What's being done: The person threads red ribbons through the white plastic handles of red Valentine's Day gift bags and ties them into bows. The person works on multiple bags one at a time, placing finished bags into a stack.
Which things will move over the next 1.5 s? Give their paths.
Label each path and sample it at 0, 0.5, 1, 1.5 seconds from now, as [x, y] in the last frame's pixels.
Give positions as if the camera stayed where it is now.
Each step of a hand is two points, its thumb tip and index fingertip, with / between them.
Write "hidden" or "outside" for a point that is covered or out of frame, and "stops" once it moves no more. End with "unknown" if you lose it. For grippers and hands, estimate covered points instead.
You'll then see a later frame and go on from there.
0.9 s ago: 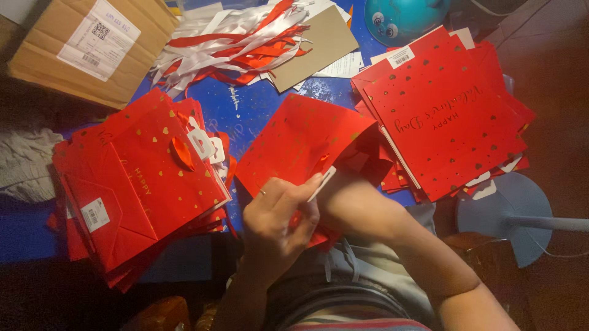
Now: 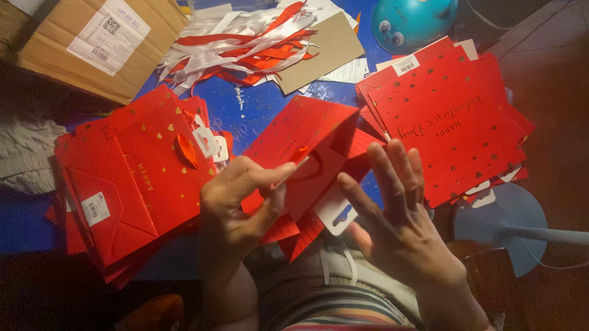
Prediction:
red Valentine's gift bag: [308, 170] [330, 117] [299, 151] [304, 153]
left hand: [283, 191]/[292, 165] [214, 208]/[217, 199] [337, 154]/[323, 118] [293, 80]/[290, 68]
right hand: [348, 222]/[337, 178] [408, 140]/[412, 137] [345, 155]/[349, 129] [344, 147]/[341, 137]

